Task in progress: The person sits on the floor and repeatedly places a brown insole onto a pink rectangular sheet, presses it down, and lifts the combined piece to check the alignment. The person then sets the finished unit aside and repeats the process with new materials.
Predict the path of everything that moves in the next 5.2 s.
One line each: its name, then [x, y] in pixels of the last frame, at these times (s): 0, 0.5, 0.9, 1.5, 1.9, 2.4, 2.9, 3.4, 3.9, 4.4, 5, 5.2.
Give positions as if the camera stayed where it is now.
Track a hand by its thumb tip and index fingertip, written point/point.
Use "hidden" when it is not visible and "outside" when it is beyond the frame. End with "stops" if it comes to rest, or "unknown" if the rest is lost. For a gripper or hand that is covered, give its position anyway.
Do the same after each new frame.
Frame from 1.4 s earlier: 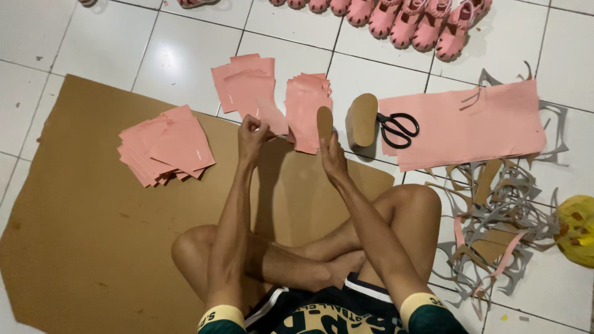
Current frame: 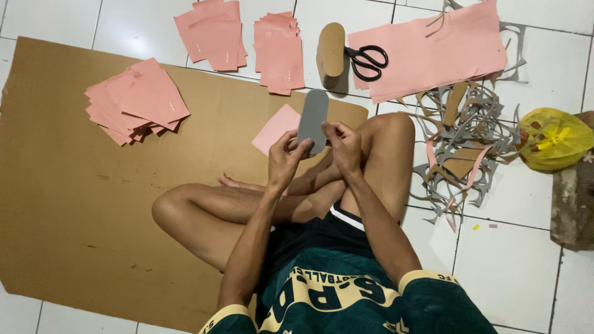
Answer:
brown insole with gray underside: [313, 122] [326, 131] [324, 144] [320, 147] [323, 141] [323, 136] [319, 121] [339, 115] [337, 122] [316, 120] [290, 123] [290, 123]
left hand: [308, 141]/[307, 131] [313, 143]/[316, 137] [308, 151]/[310, 148] [304, 154]/[307, 150] [306, 152]/[310, 147] [286, 140]/[301, 132] [305, 152]/[314, 148] [271, 146]/[256, 133] [267, 142]/[257, 129] [258, 132]/[251, 116] [277, 155]/[245, 131] [275, 146]/[251, 127]
right hand: [328, 124]/[324, 124] [332, 124]/[342, 99] [338, 117]/[337, 109] [363, 108]/[351, 112] [360, 113]/[340, 119] [337, 144]/[338, 134] [340, 135]/[343, 111] [346, 118]/[359, 101] [349, 123]/[352, 114] [326, 117]/[328, 109] [296, 110]/[297, 103] [296, 113]/[296, 108]

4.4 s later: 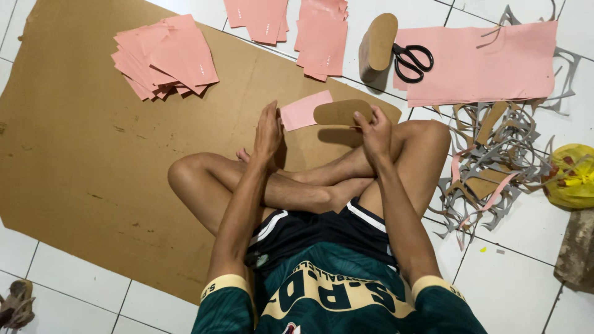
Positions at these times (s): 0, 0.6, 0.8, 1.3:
brown insole with gray underside: [343, 112] [316, 110] [316, 109] [333, 107]
left hand: [281, 113]/[278, 95] [296, 140]/[268, 110] [296, 130]/[276, 106] [290, 118]/[285, 104]
right hand: [355, 111]/[358, 103] [326, 98]/[327, 91] [325, 101]/[325, 96] [349, 100]/[348, 98]

